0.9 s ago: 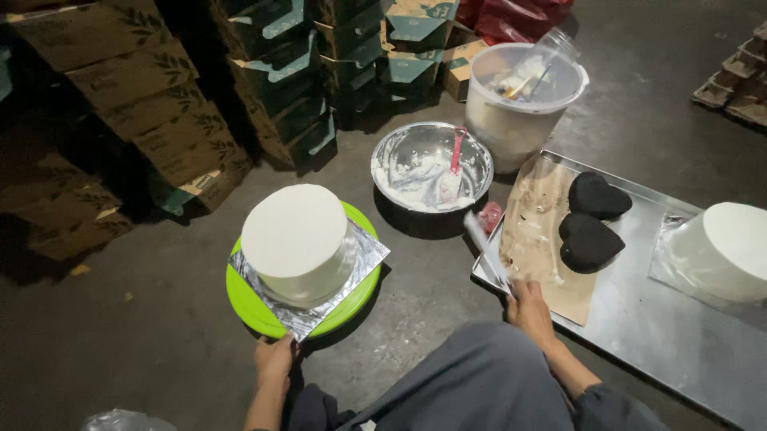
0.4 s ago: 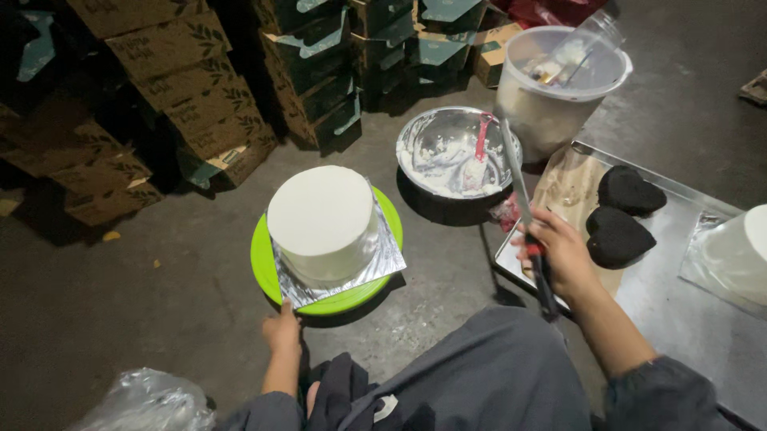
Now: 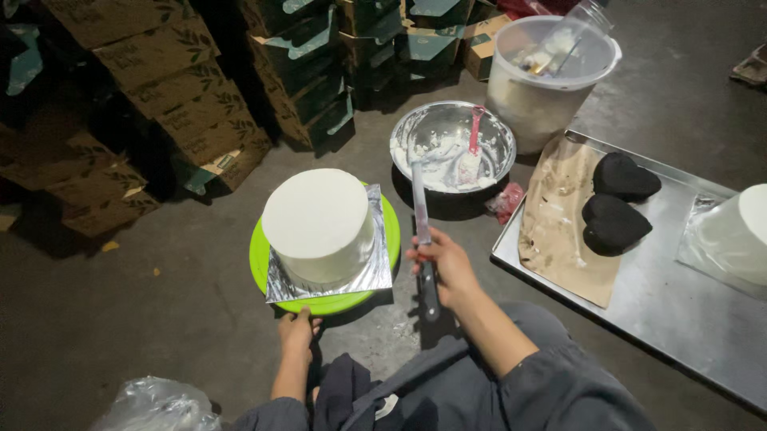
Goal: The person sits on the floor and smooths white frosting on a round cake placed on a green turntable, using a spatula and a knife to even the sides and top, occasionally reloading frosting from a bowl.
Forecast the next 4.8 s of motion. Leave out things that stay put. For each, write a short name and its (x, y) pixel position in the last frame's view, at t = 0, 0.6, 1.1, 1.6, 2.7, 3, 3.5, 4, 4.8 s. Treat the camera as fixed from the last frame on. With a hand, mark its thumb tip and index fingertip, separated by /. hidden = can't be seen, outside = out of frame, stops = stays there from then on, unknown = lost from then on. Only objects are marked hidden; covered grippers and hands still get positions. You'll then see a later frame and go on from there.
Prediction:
long frosting spatula with black handle: (423, 237) (384, 155) (294, 205) (252, 205) (300, 230) (316, 227) (340, 231) (391, 174) (281, 206)
green cake turntable: (324, 251) (339, 247) (350, 237) stops
white frosted round cake on foil board: (319, 229) (336, 221) (346, 213) (350, 213) (350, 214) (347, 213) (340, 215) (345, 214) (351, 214)
left hand: (307, 298)/(310, 300) (325, 287)/(328, 292) (323, 283)/(328, 286) (333, 278)/(333, 283) (319, 281)/(322, 277) (311, 277)/(307, 277) (295, 273)/(288, 267) (302, 274)/(296, 267) (328, 278)/(321, 280)
right hand: (424, 243)/(420, 226) (424, 168)/(402, 152) (317, 194)/(302, 197) (257, 231)/(263, 221) (314, 242)/(316, 227) (335, 242)/(333, 227) (361, 242)/(360, 228) (407, 195)/(407, 187) (289, 180)/(282, 189)

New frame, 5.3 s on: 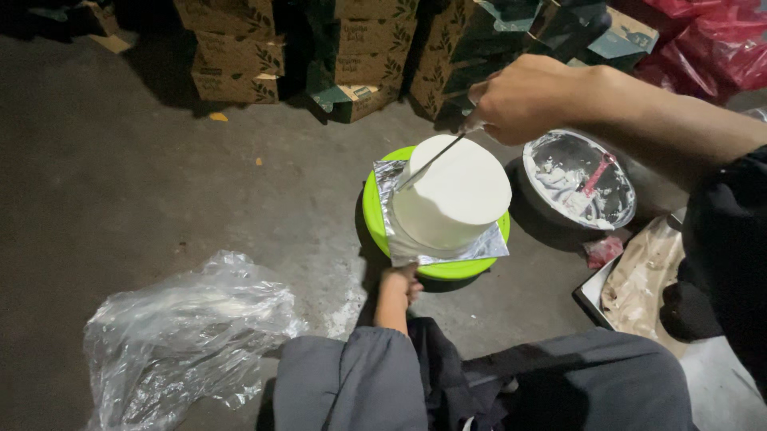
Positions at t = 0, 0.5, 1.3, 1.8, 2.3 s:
long frosting spatula with black handle: (465, 134) (472, 124) (436, 168) (427, 140) (420, 144)
right hand: (493, 125)/(460, 130) (491, 123)/(468, 126) (454, 172)/(442, 169) (429, 168)/(437, 150) (414, 160)/(426, 155)

